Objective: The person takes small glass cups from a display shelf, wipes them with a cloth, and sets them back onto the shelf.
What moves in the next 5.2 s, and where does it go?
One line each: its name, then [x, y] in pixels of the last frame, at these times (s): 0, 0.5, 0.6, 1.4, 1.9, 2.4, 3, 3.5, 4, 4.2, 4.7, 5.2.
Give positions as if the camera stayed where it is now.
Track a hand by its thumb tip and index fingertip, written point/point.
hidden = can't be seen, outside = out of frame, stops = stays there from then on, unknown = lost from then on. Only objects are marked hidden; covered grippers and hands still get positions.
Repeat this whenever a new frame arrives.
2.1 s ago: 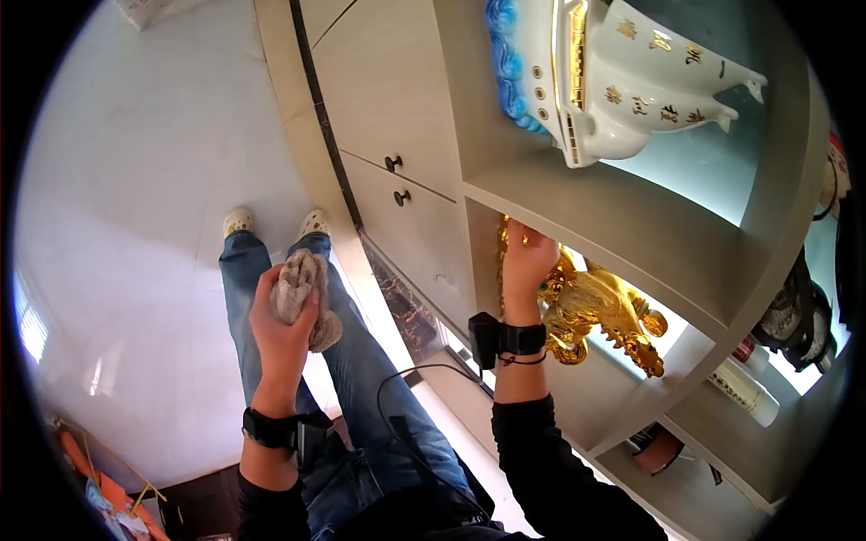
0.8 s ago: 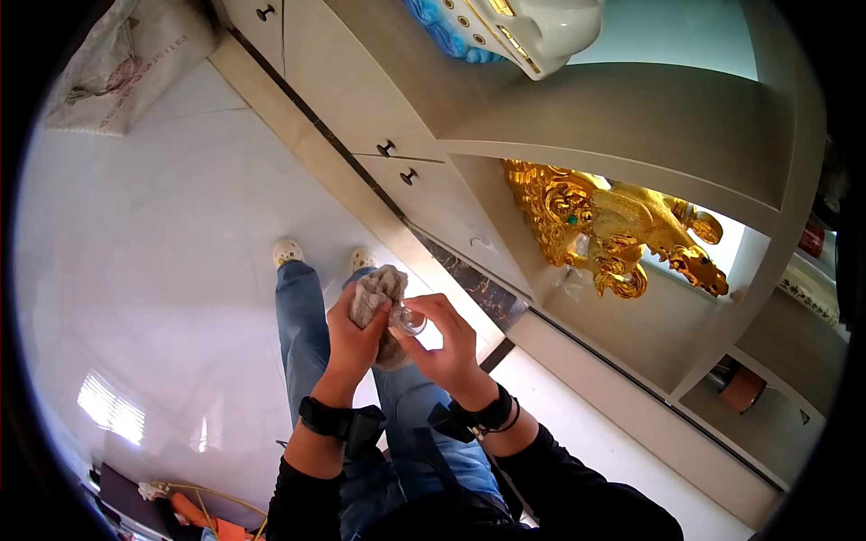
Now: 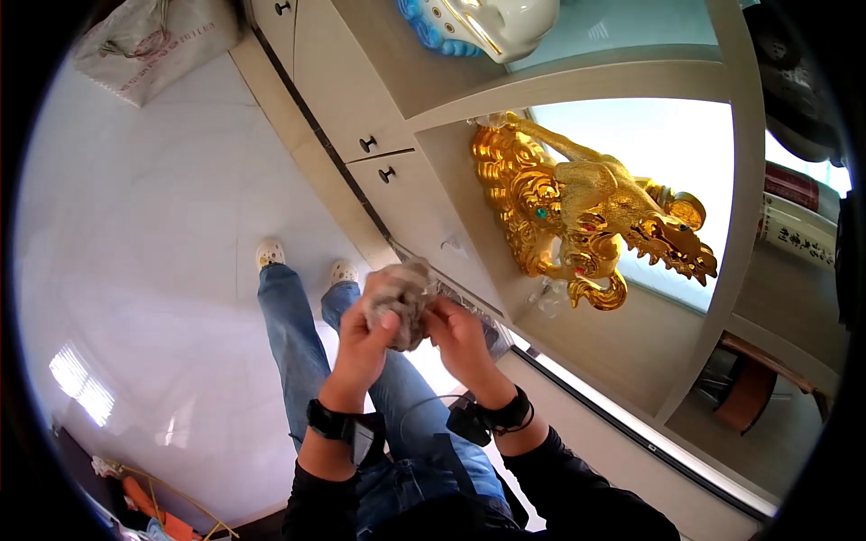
grey-beige cloth: [401, 300] [372, 316] [370, 324] [404, 328] [376, 308] [391, 319] [380, 337] [357, 344] [352, 348] [348, 347] [360, 345] [350, 350]
small clear stemmed glass: [424, 303] [394, 336] [393, 341] [427, 324] [424, 317] [416, 333] [416, 351] [400, 334] [380, 356] [387, 358] [375, 353] [366, 348]
left hand: [395, 316]/[401, 284] [391, 313]/[378, 304] [369, 303]/[364, 298] [416, 341]/[413, 328] [348, 293]/[354, 282] [404, 323]/[389, 304] [395, 360]/[392, 330] [343, 342]/[356, 322] [329, 325]/[343, 310] [356, 349]/[355, 318] [376, 372]/[370, 342] [336, 327]/[343, 315]
right hand: [426, 314]/[419, 312] [403, 350]/[404, 344] [402, 356]/[408, 357] [429, 334]/[420, 314] [432, 335]/[433, 304] [421, 347]/[414, 311] [410, 347]/[402, 320] [406, 357]/[402, 318] [389, 373]/[366, 337] [390, 369]/[369, 338] [384, 358]/[390, 312] [384, 369]/[371, 328]

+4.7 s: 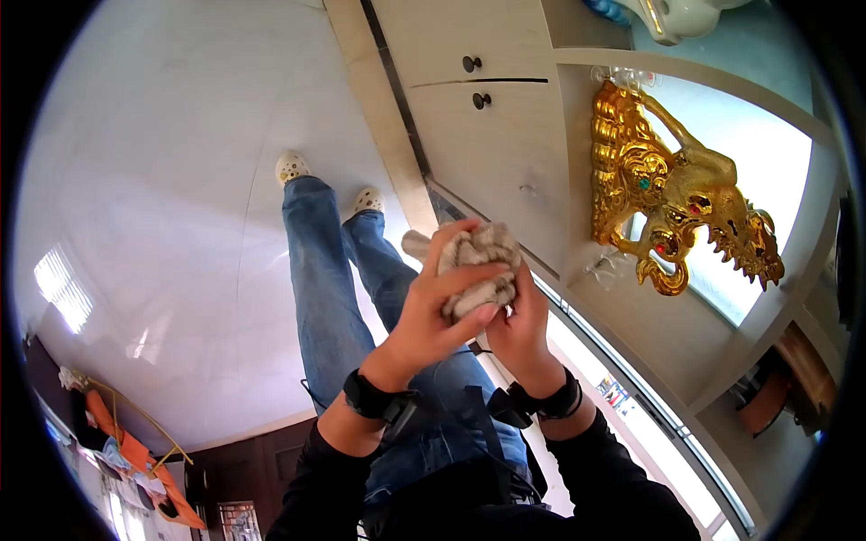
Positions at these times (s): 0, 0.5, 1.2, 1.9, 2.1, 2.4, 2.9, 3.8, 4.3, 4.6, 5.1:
grey-beige cloth: [476, 265] [440, 272] [452, 289] [435, 303] [429, 300] [424, 318] [425, 315] [382, 244] [425, 293] [442, 321] [401, 262]
small clear stemmed glass: [480, 280] [467, 273] [508, 280] [468, 292] [481, 294] [469, 312] [468, 315] [463, 275] [466, 276] [464, 275] [477, 295]
left hand: [489, 303]/[494, 263] [436, 239]/[436, 229] [455, 315]/[471, 279] [439, 272]/[444, 271] [445, 288]/[445, 277] [433, 348]/[439, 306] [430, 336]/[443, 302] [429, 289]/[446, 263] [434, 294]/[439, 272] [443, 282]/[451, 274] [434, 312]/[454, 290]
right hand: [486, 289]/[509, 235] [478, 303]/[487, 248] [516, 289]/[502, 261] [493, 293]/[468, 272] [490, 302]/[472, 276] [495, 328]/[500, 332] [483, 333]/[465, 331] [493, 298]/[470, 302] [486, 271]/[481, 262] [485, 272]/[478, 266] [507, 310]/[504, 321]

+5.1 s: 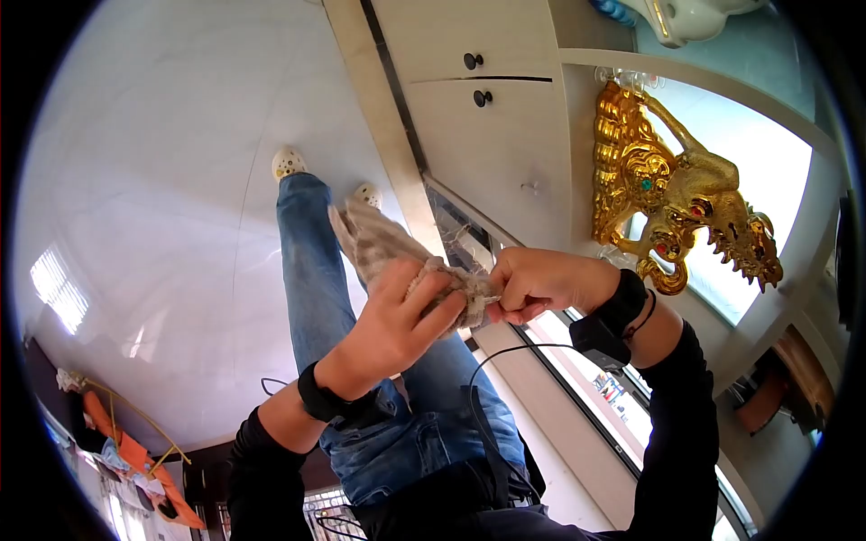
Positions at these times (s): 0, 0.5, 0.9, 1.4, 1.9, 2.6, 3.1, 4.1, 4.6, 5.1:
grey-beige cloth: [406, 264] [426, 268] [464, 267] [416, 242] [400, 243] [406, 238] [387, 225] [359, 187] [398, 128] [418, 145]
small clear stemmed glass: [482, 296] [504, 254] [615, 255] [618, 250] [615, 244] [609, 237] stops
small clear stemmed glass: [614, 77] [614, 77] [614, 77] [614, 77] [614, 77] hidden hidden [577, 189] [450, 150] [441, 203]
left hand: [439, 313]/[460, 293] [425, 257]/[415, 212] [464, 258]/[467, 225] [393, 218]/[401, 193] [368, 212]/[379, 193] [379, 209]/[390, 190] [361, 207]/[373, 188] [338, 163]/[357, 157] [357, 76]/[404, 96] [418, 148]/[416, 114]
right hand: [512, 312]/[508, 322] [483, 272]/[463, 281] [588, 249]/[569, 264] [609, 244]/[600, 247] [588, 232]/[592, 239] [590, 226]/[604, 226] [590, 197]/[610, 181] [573, 162]/[580, 164] [448, 149]/[489, 122] [426, 192]/[461, 167]

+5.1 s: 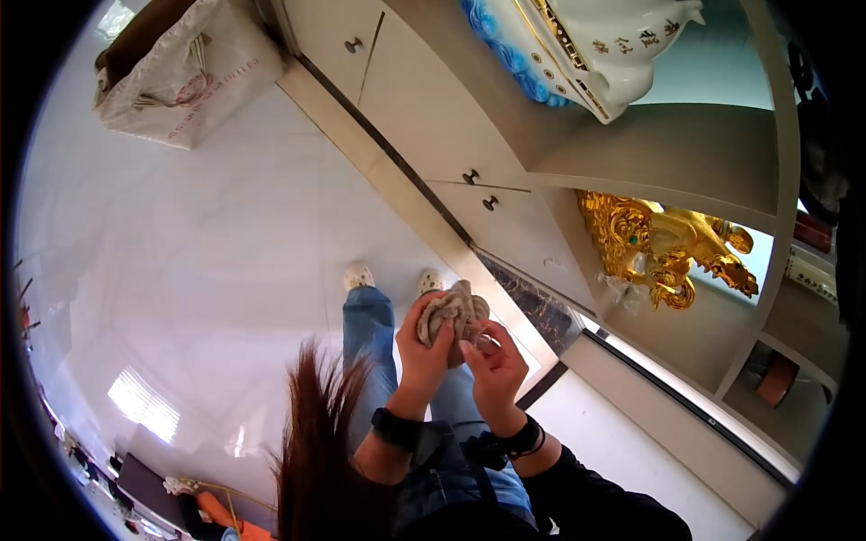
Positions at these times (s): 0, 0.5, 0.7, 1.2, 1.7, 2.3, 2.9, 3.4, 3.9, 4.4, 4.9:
grey-beige cloth: [452, 318] [474, 347] [492, 376] [500, 402] [506, 396] [530, 385] [532, 386] [515, 386] [517, 381] [521, 392] [524, 374]
small clear stemmed glass: [478, 337] [502, 349] [516, 371] [517, 405] [524, 403] [574, 383] [559, 387] [527, 402] [531, 400] [535, 397] [539, 397]
left hand: [453, 321]/[443, 296] [480, 345]/[474, 324] [495, 376]/[489, 359] [505, 392]/[499, 387] [512, 392]/[507, 379] [510, 379]/[522, 361] [540, 396]/[532, 373] [519, 389]/[510, 374] [521, 394]/[520, 374] [520, 380]/[518, 366] [526, 383]/[523, 365]
right hand: [465, 345]/[481, 320] [495, 356]/[505, 336] [505, 375]/[516, 357] [513, 411]/[516, 397] [521, 409]/[522, 397] [576, 386]/[579, 375] [553, 383]/[556, 383] [528, 400]/[533, 399] [536, 372]/[532, 389] [533, 390]/[540, 389] [529, 365]/[531, 375]

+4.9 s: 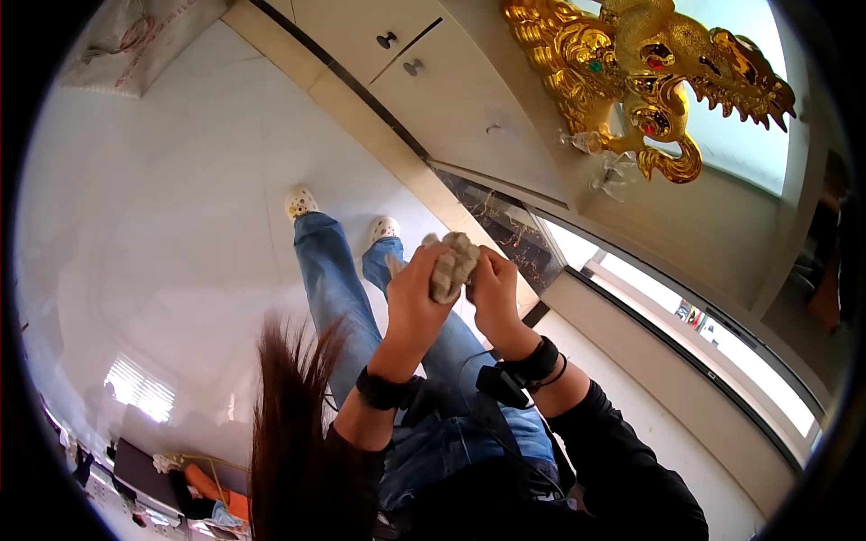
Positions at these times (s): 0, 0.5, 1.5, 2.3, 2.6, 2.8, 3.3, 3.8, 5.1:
grey-beige cloth: [452, 265] [463, 311] [471, 334] [750, 468] [726, 172] [726, 21] outside [554, 85] outside
small clear stemmed glass: [475, 300] [483, 303] [507, 343] hidden hidden hidden outside [646, 241] outside
left hand: [458, 281]/[447, 248] [460, 283]/[464, 265] [472, 320]/[470, 301] unknown
right hand: [465, 258]/[468, 272] [476, 292]/[488, 297] [499, 335]/[512, 340] unknown

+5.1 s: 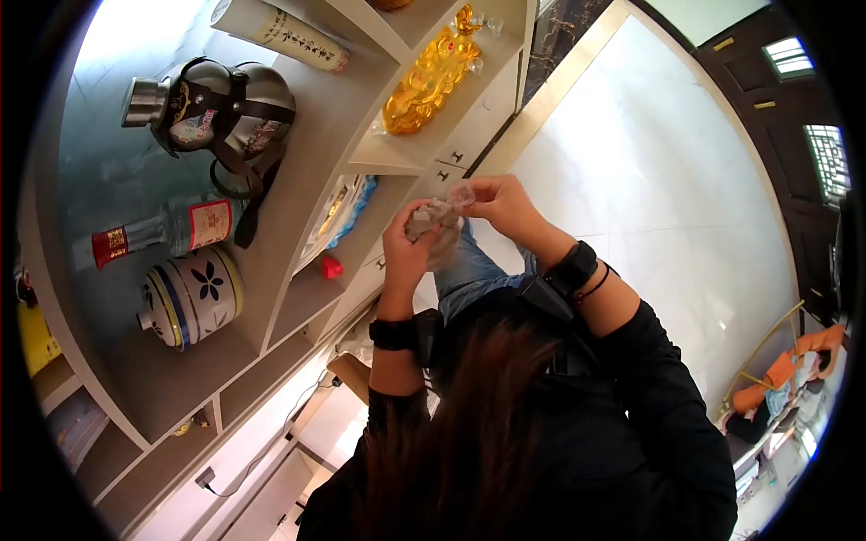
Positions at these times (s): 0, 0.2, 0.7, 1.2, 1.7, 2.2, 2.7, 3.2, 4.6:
grey-beige cloth: [434, 230] [433, 230] [452, 244] [506, 263] [499, 269] [497, 261] [511, 263] [511, 266] [475, 273]
small clear stemmed glass: [457, 200] [468, 196] [485, 233] [531, 243] [526, 249] [524, 238] [542, 245] [539, 236] [496, 252]
left hand: [441, 227]/[433, 205] [437, 226]/[428, 202] [447, 247]/[443, 216] [501, 239]/[501, 220] [502, 256]/[499, 228] [498, 264]/[496, 228] [511, 254]/[513, 230] [511, 241]/[515, 228] [476, 269]/[474, 260]
right hand: [461, 212]/[453, 198] [480, 199]/[467, 185] [501, 247]/[494, 232] [541, 261]/[550, 265] [545, 258]/[527, 236] [538, 256]/[534, 244] [562, 259]/[546, 246] [553, 235]/[543, 222] [529, 266]/[518, 269]

